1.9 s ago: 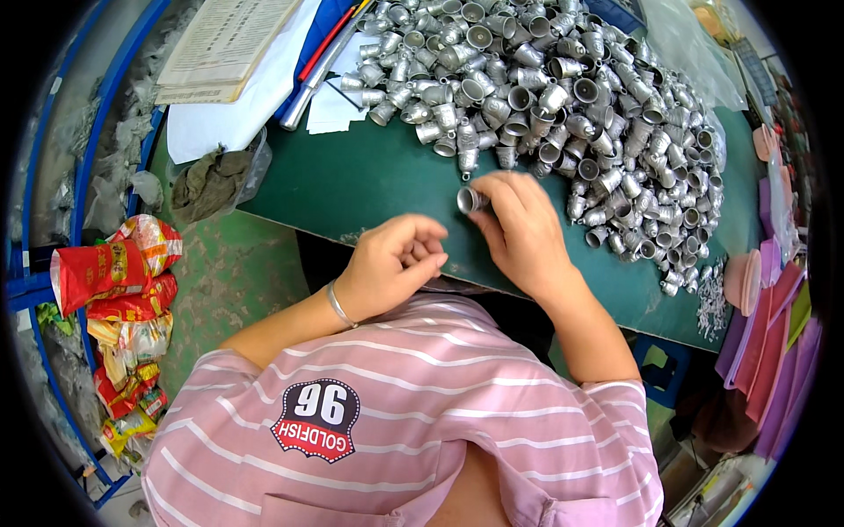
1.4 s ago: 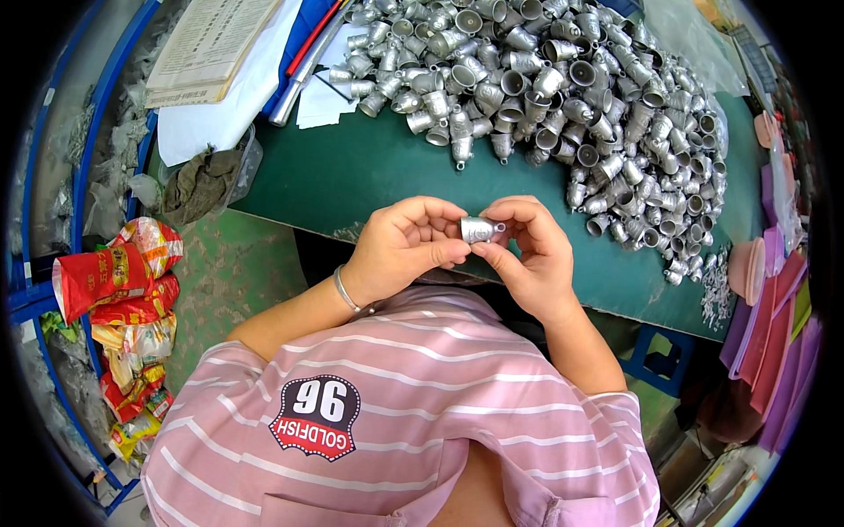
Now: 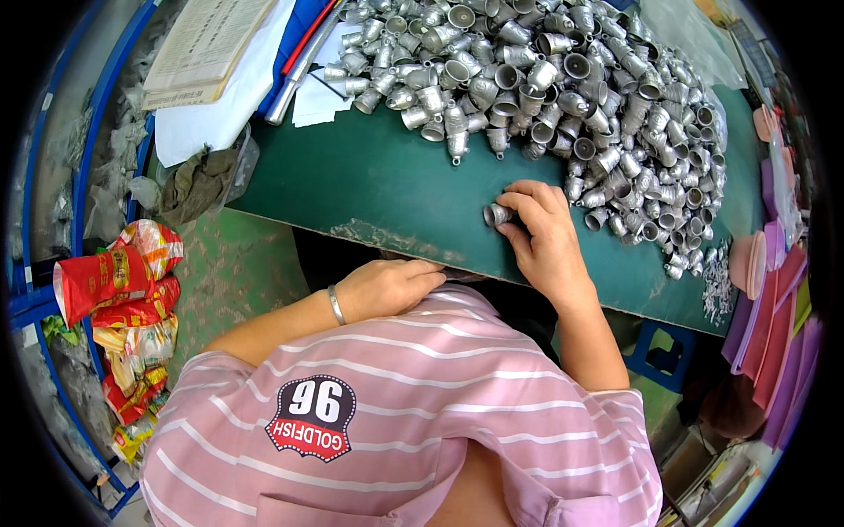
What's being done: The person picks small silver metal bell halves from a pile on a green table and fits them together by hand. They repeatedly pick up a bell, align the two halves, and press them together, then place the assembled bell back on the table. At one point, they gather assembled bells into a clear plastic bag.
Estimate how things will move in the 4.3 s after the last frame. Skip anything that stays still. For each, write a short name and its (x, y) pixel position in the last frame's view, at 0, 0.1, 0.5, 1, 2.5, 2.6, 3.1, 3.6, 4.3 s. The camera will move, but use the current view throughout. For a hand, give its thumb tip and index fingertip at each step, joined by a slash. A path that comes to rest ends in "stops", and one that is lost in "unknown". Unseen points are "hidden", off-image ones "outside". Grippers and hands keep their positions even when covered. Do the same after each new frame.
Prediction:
small silver bell: (497, 213) (491, 212) (471, 235) (462, 236) hidden hidden hidden hidden hidden
small silver bell: (456, 145) (456, 145) (456, 145) (456, 145) (468, 218) (467, 222) (459, 223) (457, 221) (451, 225)
left hand: (427, 290)/(439, 281) (431, 289)/(444, 275) (458, 255)/(461, 221) (458, 251)/(452, 200) (454, 234)/(458, 206) (452, 234)/(455, 206) (452, 243)/(453, 205) (453, 242)/(452, 206) (445, 229)/(444, 211)
right hand: (505, 224)/(505, 196) (497, 228)/(498, 202) (478, 246)/(473, 223) (480, 246)/(479, 227) (480, 229)/(478, 196) (486, 221)/(481, 191) (475, 236)/(476, 215) (484, 227)/(476, 216) (474, 233)/(465, 213)

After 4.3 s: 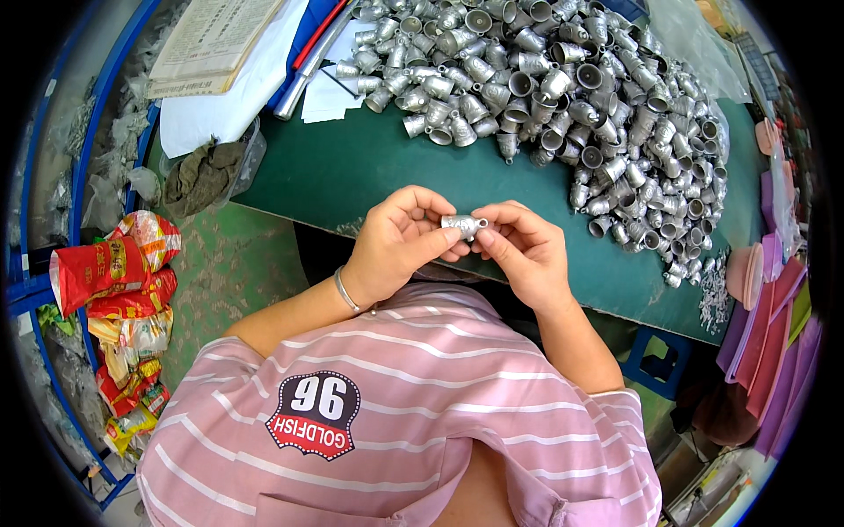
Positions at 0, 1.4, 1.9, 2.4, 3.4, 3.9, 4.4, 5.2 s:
small silver bell: (508, 146) (510, 145) (481, 207) (478, 227) (437, 290) hidden hidden hidden
small silver bell: hidden (542, 157) (542, 157) (542, 157) (542, 157) (546, 151) (487, 197) (487, 222)
left hand: (453, 232)/(453, 213) (428, 290)/(439, 277) (454, 237)/(460, 207) (459, 228)/(464, 212) (423, 305)/(440, 291) (440, 295)/(447, 280) (465, 220)/(476, 181) (473, 240)/(478, 203)
right hand: (481, 236)/(474, 216) (509, 163)/(526, 164) (484, 222)/(486, 207) (481, 235)/(482, 205) (497, 252)/(494, 241) (549, 164)/(548, 155) (491, 214)/(505, 181) (489, 227)/(490, 209)

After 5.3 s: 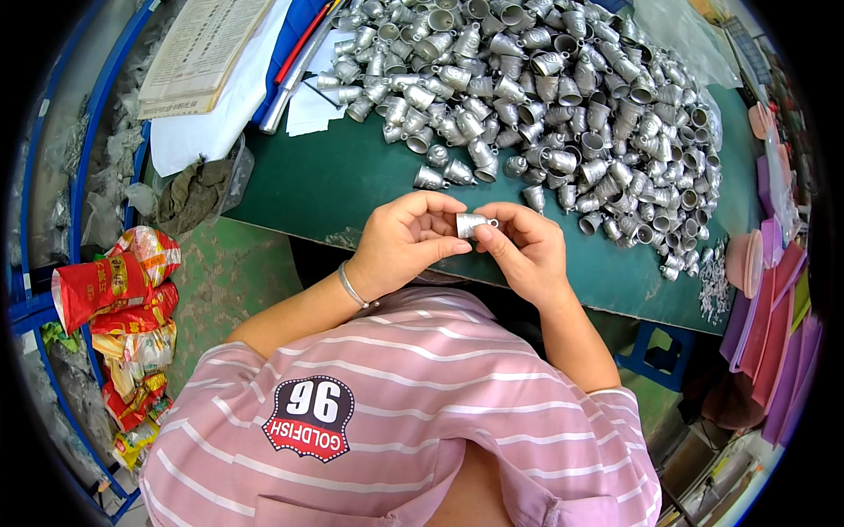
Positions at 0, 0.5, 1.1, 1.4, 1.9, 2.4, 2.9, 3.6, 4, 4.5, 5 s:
small silver bell: (472, 225) (461, 224) (467, 247) (463, 251) (455, 252) (441, 243) (441, 239) (400, 315) hidden hidden hidden
small silver bell: (533, 198) (533, 198) (533, 198) (534, 194) (494, 243) (484, 238) (482, 239) (426, 302) hidden hidden hidden
clear plastic bag of bells: (683, 40) (683, 40) (683, 40) (683, 40) (683, 40) (683, 40) (683, 40) (683, 40) (683, 40) (683, 22) (690, 49)
left hand: (461, 245)/(463, 210) (456, 243)/(457, 215) (462, 259)/(460, 229) (460, 260)/(458, 238) (458, 263)/(457, 231) (471, 254)/(473, 220) (469, 257)/(472, 219) (429, 288)/(444, 284) (412, 243)/(423, 248) (404, 222)/(406, 212) (401, 218)/(406, 213)
right hand: (477, 230)/(478, 217) (471, 236)/(476, 209) (478, 250)/(481, 235) (539, 207)/(553, 193) (490, 258)/(500, 233) (521, 224)/(502, 214) (486, 252)/(491, 224) (486, 275)/(491, 267) (565, 195)/(572, 191) (715, 64)/(723, 42) (709, 61)/(708, 67)

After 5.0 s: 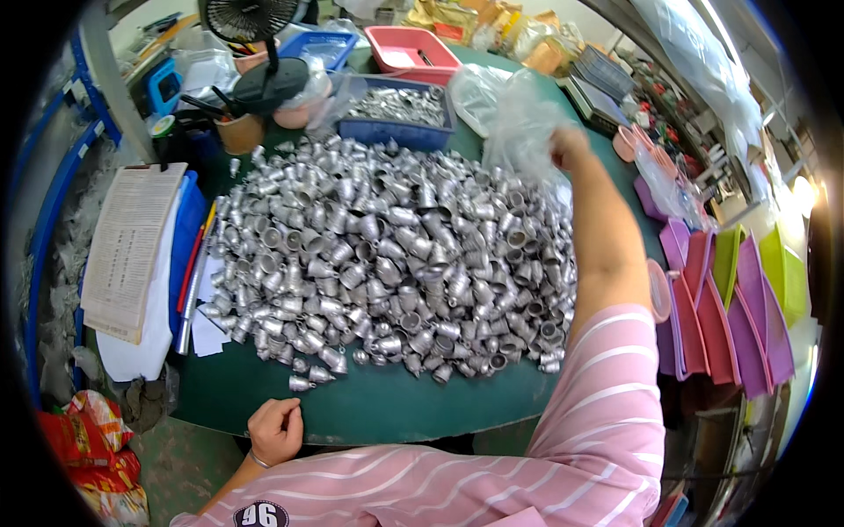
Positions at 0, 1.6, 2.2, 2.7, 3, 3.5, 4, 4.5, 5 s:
clear plastic bag of bells: (525, 134) hidden (346, 334) (351, 330) (353, 319) (359, 312) stops
left hand: (294, 407)/(295, 403) (376, 449)/(325, 327) (346, 398)/(321, 344) (345, 403)/(325, 345) (345, 403)/(326, 345) (345, 401)/(323, 346) (333, 401)/(321, 349) (337, 403)/(322, 350) (334, 398)/(301, 345)

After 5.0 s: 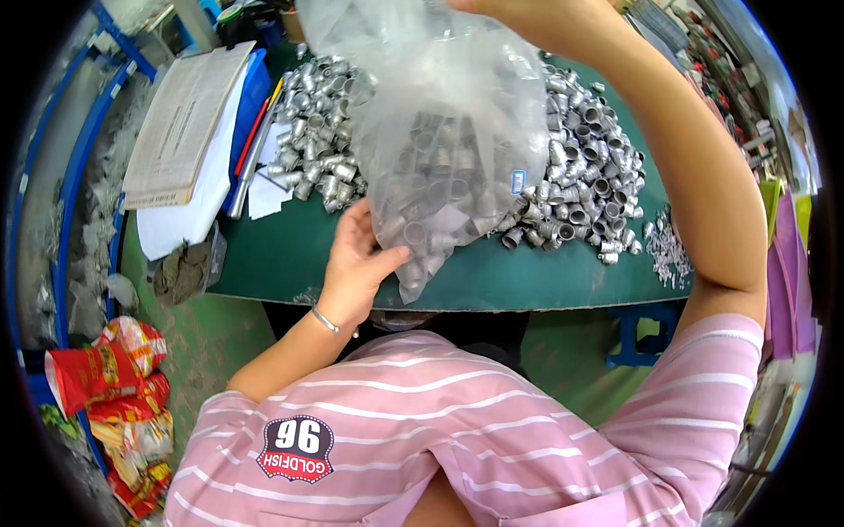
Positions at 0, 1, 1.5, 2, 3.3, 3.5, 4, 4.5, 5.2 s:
clear plastic bag of bells: (448, 145) (436, 140) (419, 139) (524, 84) (429, 155) (409, 158) (476, 173) (384, 200) (314, 220)
left hand: (404, 248)/(373, 196) (365, 147)/(368, 136) (393, 129)/(394, 105) (324, 141)/(340, 131) (333, 192)/(375, 162) (316, 199)/(358, 166) (437, 291)/(400, 196) (360, 310)/(324, 238) (292, 287)/(275, 251)
right hand: (462, 1)/outside (515, 146)/(536, 76) (410, 114)/(410, 95) (581, 14)/(535, 2) (482, 64)/(434, 71) (459, 61)/(416, 70) (504, 119)/(483, 112) (383, 140)/(368, 136) (307, 189)/(308, 168)

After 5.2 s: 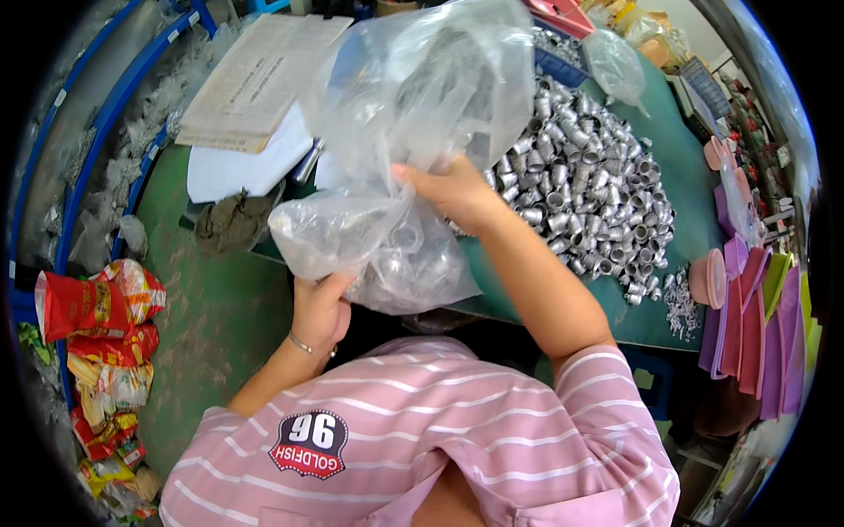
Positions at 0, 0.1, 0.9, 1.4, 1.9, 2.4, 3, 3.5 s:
clear plastic bag of bells: (389, 204) (391, 206) (396, 218) (436, 166) (442, 180) (443, 181) (430, 182) (445, 160)
left hand: (351, 265)/(337, 226) (351, 265)/(340, 227) (362, 280)/(336, 225) (384, 124)/(378, 134) (374, 120)/(374, 121) (377, 126)/(374, 131) (432, 288)/(378, 187) (442, 266)/(357, 179)
right hand: (395, 172)/(392, 154) (420, 188)/(412, 161) (479, 302)/(483, 268) (544, 142)/(536, 144) (471, 309)/(466, 296) (512, 246)/(566, 209) (510, 201)/(528, 174) (567, 139)/(565, 133)

